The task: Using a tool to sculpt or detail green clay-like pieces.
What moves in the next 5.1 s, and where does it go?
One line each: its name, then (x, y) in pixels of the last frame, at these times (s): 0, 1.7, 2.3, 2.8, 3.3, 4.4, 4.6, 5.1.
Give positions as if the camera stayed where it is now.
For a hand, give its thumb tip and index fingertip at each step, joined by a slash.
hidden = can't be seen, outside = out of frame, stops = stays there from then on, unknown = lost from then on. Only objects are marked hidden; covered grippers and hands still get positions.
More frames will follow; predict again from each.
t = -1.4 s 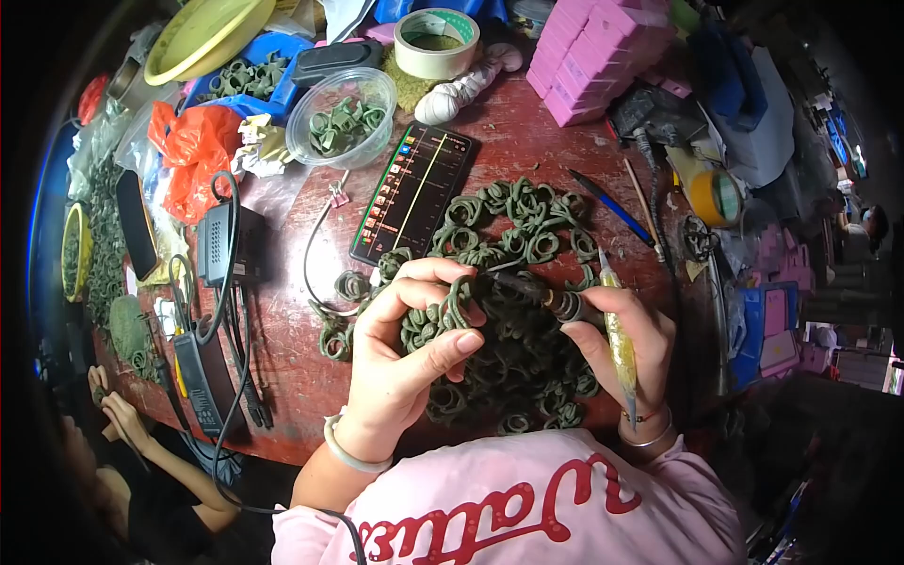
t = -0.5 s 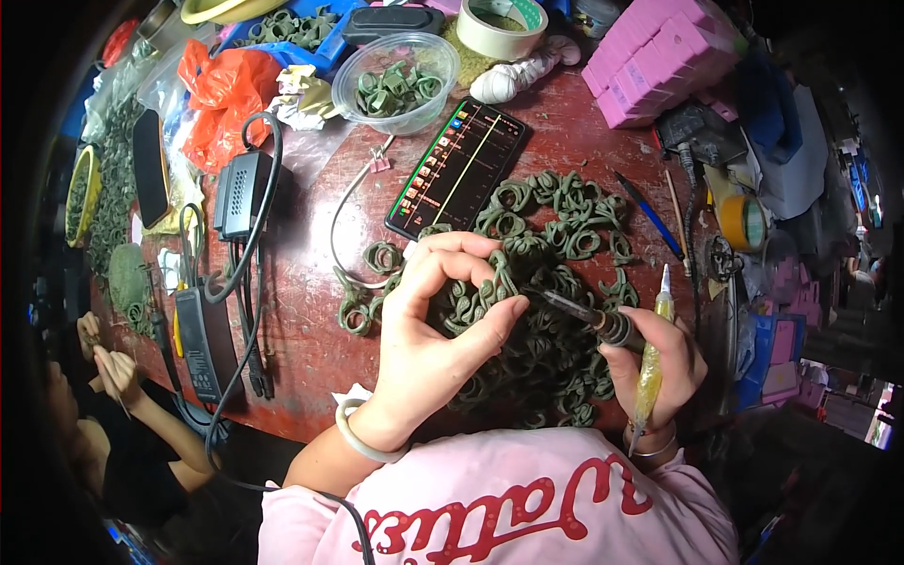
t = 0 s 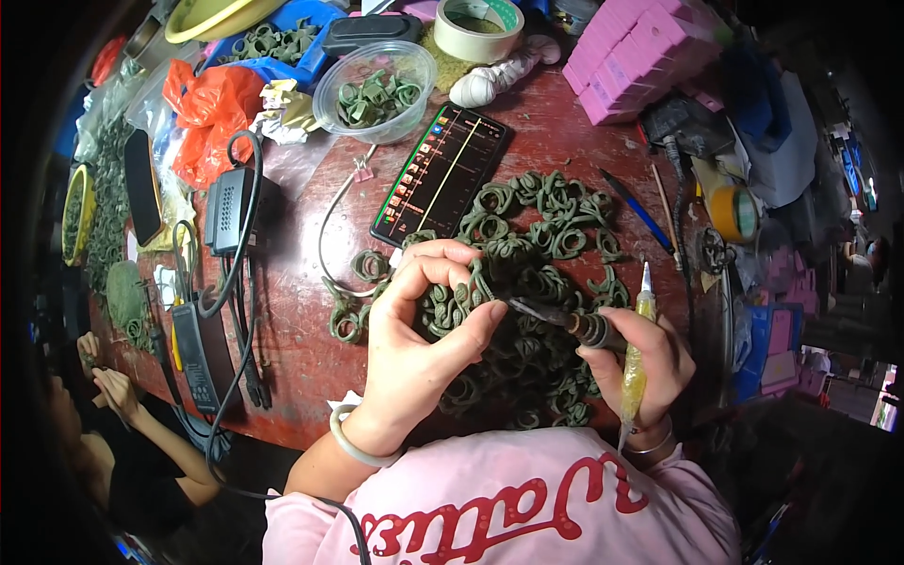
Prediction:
black soldering iron: (573, 323) (584, 329) (571, 332) (560, 325) (571, 323) (600, 303) (599, 300) (591, 309)
handful of green clay-like rings: (455, 299) (460, 305) (461, 306) (457, 306) (462, 307) (475, 300) (474, 302) (471, 307)
left hand: (497, 312)/(471, 294) (502, 323)/(469, 305) (497, 323)/(467, 303) (497, 321)/(465, 301) (502, 323)/(469, 306) (490, 312)/(480, 253) (470, 301)/(486, 249) (447, 288)/(491, 254)
right hand: (570, 348)/(611, 310) (575, 350)/(625, 314) (571, 356)/(612, 317) (565, 349)/(602, 312) (570, 348)/(611, 312) (602, 324)/(639, 293) (599, 325)/(636, 293) (593, 332)/(633, 295)

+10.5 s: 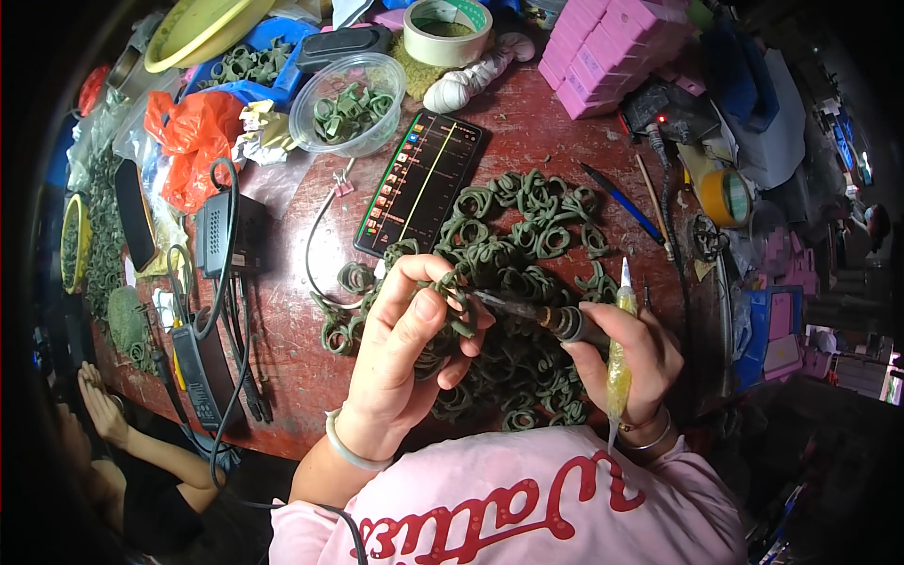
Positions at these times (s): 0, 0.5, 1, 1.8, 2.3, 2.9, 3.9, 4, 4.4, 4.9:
black soldering iron: (548, 316) (543, 316) (553, 313) (545, 315) (548, 312) (568, 315) (557, 322) (556, 323) (669, 266) (720, 277)
yellow double-ended carving tool: (620, 359) (616, 358) (623, 355) (617, 358) (617, 358) (631, 356) (626, 360) (625, 361) (677, 340) (708, 320)
handful of green clay-like rings: hidden hidden (446, 316) (449, 317) (450, 318) (453, 319) (442, 311) (441, 312) (449, 337) (459, 358)
right hand: (559, 340)/(593, 305) (559, 342)/(590, 306) (562, 339)/(596, 302) (562, 339)/(591, 303) (563, 337)/(591, 304) (568, 339)/(602, 304) (565, 342)/(600, 306) (564, 343)/(599, 306) (657, 288)/(683, 272) (715, 292)/(727, 284)

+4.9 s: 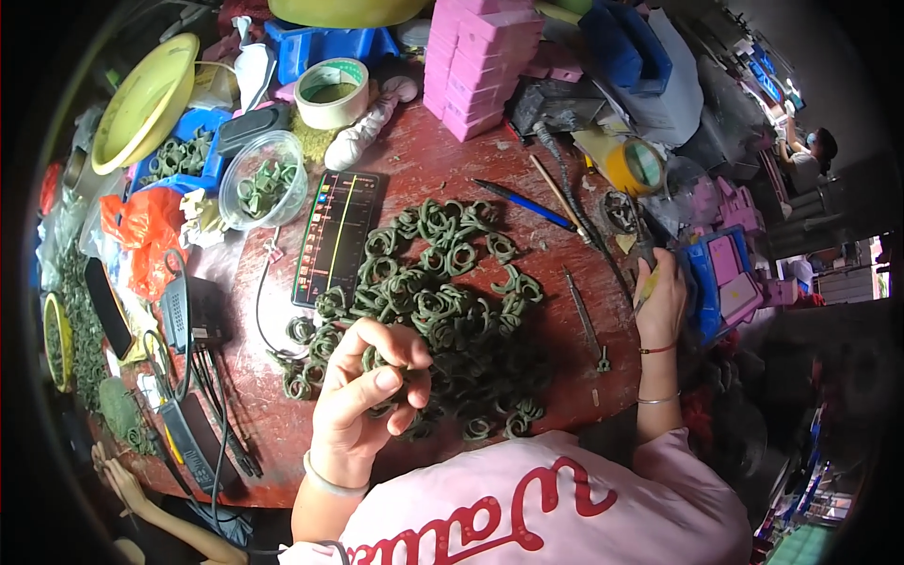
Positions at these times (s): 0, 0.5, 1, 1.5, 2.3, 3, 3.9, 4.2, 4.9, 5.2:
yellow double-ended carving tool: (647, 287) (497, 274) (506, 359) (526, 368) (519, 398) (530, 374) (560, 336) (548, 340) (562, 334) (564, 334)
handful of green clay-like rings: (384, 376) (383, 366) (416, 360) (405, 342) (414, 346) (420, 353) (435, 355) (432, 354) (442, 362) (434, 356)
left hand: (384, 372)/(385, 357) (395, 353)/(395, 340) (446, 378)/(442, 331) (434, 353)/(417, 307) (436, 358)/(416, 317) (433, 355)/(422, 318) (453, 366)/(433, 324) (445, 360)/(432, 324) (460, 374)/(442, 338) (453, 367)/(430, 328)
right hand: (647, 259)/(656, 247) (478, 259)/(478, 247) (461, 356)/(453, 344) (495, 420)/(470, 348) (450, 395)/(450, 368) (467, 373)/(471, 341) (498, 351)/(498, 322) (484, 350)/(485, 328) (501, 347)/(497, 322) (508, 341)/(508, 313)

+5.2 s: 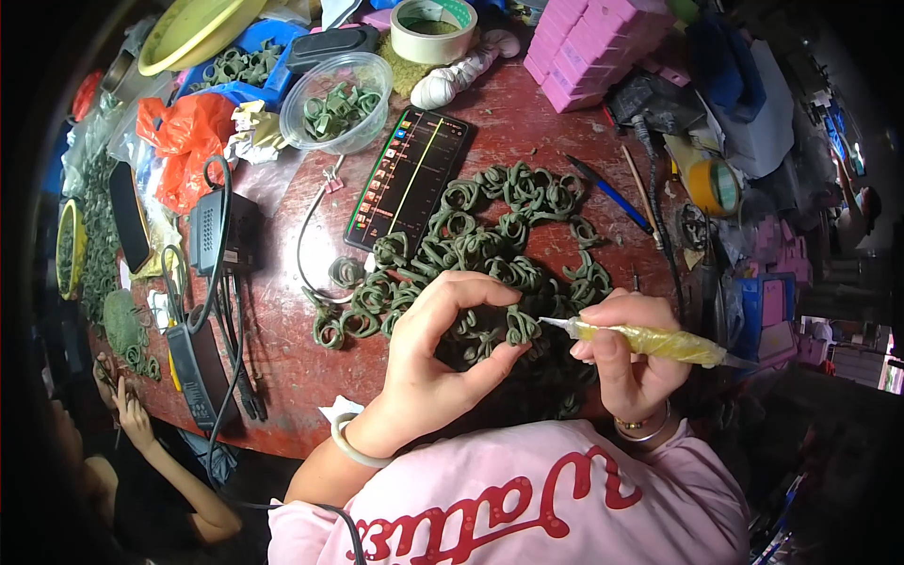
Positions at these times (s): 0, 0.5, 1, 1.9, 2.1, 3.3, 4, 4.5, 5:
yellow double-ended carving tool: (648, 342) (633, 365) (617, 383) (610, 398) (616, 387) (630, 349) (624, 369) (614, 387) (612, 391)
handful of green clay-like rings: (499, 332) (493, 325) (492, 333) (495, 337) (493, 336) (492, 326) (491, 322) (486, 321) (485, 319)
left hand: (514, 347)/(504, 301) (519, 353)/(509, 294) (515, 343)/(505, 300) (517, 352)/(510, 307) (517, 352)/(509, 306) (515, 351)/(513, 332) (515, 348)/(513, 328) (509, 350)/(506, 328) (506, 345)/(507, 322)
right hand: (589, 335)/(598, 305) (548, 360)/(568, 330) (538, 364)/(567, 331) (532, 387)/(553, 348) (529, 385)/(555, 346) (562, 365)/(568, 333) (543, 363)/(567, 329) (531, 373)/(554, 337) (531, 380)/(557, 344)

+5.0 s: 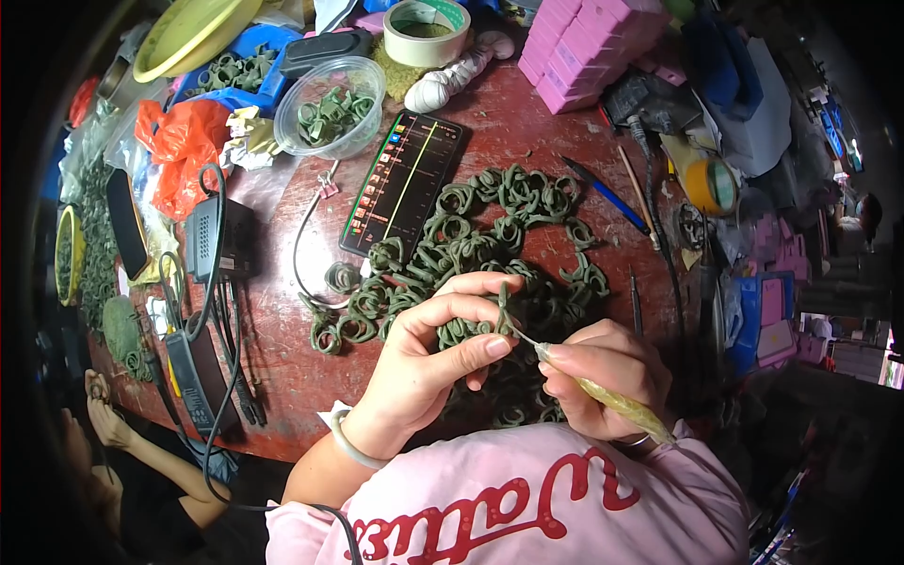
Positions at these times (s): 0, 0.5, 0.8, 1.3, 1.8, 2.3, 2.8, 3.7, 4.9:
yellow double-ended carving tool: (610, 395) (588, 402) (609, 381) (614, 386) (582, 410) (581, 406) (642, 387) (611, 388) (656, 366)
handful of green clay-like rings: (482, 323) (479, 319) (481, 320) (479, 323) (477, 322) (478, 325) (488, 332) (481, 333) (457, 327)
left hand: (504, 349)/(504, 327) (499, 345)/(500, 324) (504, 346)/(503, 323) (511, 349)/(494, 329) (507, 345)/(485, 327) (507, 342)/(490, 328) (516, 355)/(498, 339) (512, 356)/(502, 330) (488, 342)/(477, 321)
right hand: (529, 385)/(555, 349) (525, 373)/(542, 350) (528, 375)/(546, 339) (538, 375)/(552, 344) (513, 381)/(528, 356) (512, 375)/(528, 352) (565, 373)/(595, 345) (538, 363)/(564, 338) (599, 334)/(623, 299)

